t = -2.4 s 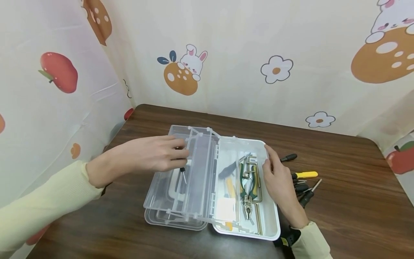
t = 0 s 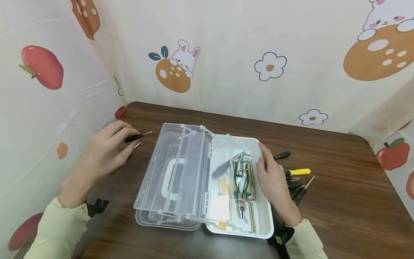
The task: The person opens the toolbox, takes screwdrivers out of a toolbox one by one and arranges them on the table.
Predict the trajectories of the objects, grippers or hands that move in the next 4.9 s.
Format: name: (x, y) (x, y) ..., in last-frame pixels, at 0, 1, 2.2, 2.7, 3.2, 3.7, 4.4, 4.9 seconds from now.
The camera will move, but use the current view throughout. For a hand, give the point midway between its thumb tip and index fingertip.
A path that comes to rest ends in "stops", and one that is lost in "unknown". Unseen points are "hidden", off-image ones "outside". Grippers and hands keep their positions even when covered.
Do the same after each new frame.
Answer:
small black screwdriver: (136, 137) (134, 153) (139, 156) (138, 158) stops
yellow-handled screwdriver: (134, 147) (134, 147) (131, 146) (109, 153) stops
left hand: (135, 140) (132, 159) (134, 153) (157, 146) (160, 147) stops
right hand: (261, 150) (261, 150) (260, 150) (261, 150) (258, 154) (229, 168) (224, 175) (233, 183)

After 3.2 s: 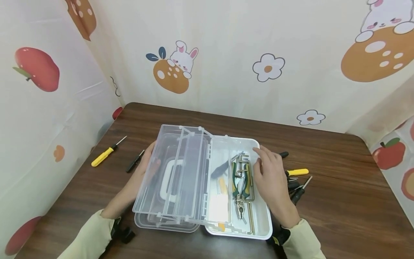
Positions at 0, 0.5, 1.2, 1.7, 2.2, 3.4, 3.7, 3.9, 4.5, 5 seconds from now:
large black screwdriver: (224, 168) (224, 168) (224, 166) (229, 166) (241, 163) (287, 181) (283, 182) stops
yellow-handled screwdriver: (295, 172) (295, 172) (295, 172) (295, 172) (295, 172) (296, 171) (294, 169) (292, 167) (288, 161) (288, 161)
right hand: (256, 155) (227, 169) (223, 176) (232, 184) (242, 185) (296, 185) (293, 185) (292, 184) (285, 184) (262, 181)

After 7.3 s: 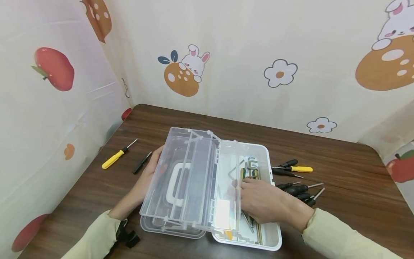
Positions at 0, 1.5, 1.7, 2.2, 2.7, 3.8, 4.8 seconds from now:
yellow-handled screwdriver: hidden (283, 182) (294, 176) (303, 178) (303, 180) stops
right hand: (239, 208) (284, 183) (294, 178) (305, 181) (306, 183) (243, 211) (233, 223)

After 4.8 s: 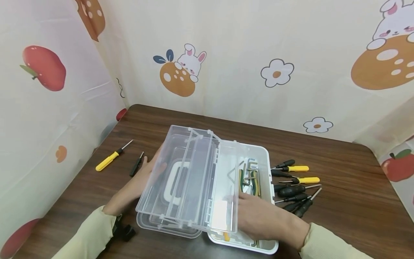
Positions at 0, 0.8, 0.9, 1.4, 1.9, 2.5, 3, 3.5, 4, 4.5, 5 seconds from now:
white toolbox with clear lid: (210, 190) (210, 190) (210, 190) (210, 190) (210, 190) (210, 190) (210, 190) (210, 190) (206, 186) (200, 183) (213, 183)
yellow-handled screwdriver: (226, 235) (240, 220) (243, 217) (268, 181) (296, 171) (297, 173) stops
right hand: (232, 225) (243, 222) (246, 220) (268, 182) (297, 173) (298, 174) (299, 171) (279, 188) (273, 190) (258, 185) (253, 184)

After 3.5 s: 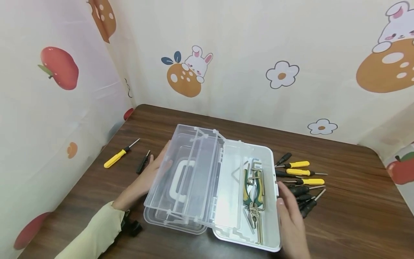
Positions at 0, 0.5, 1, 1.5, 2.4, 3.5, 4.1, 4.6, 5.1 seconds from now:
white toolbox with clear lid: (215, 188) (211, 184) (205, 180) (218, 180) (219, 182) (221, 184) (222, 184) (216, 186) (217, 186)
left hand: (171, 150) (170, 145) (170, 143) (223, 162) (257, 180) (261, 190) (259, 179) (233, 157) unknown
right hand: (283, 188) (277, 190) (262, 184) (257, 184) (261, 182) (256, 188) (255, 188) (260, 185) (258, 183)

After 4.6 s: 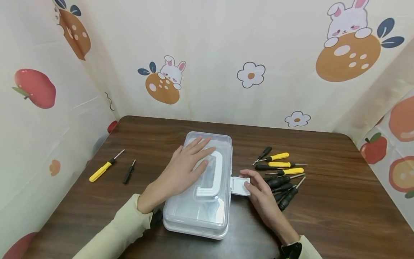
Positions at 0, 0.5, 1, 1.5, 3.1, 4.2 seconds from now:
white toolbox with clear lid: (200, 185) (200, 185) (200, 185) (200, 185) (202, 185) (188, 140)
right hand: (242, 180) (239, 177) (233, 176) (232, 180) (221, 139) (223, 128)

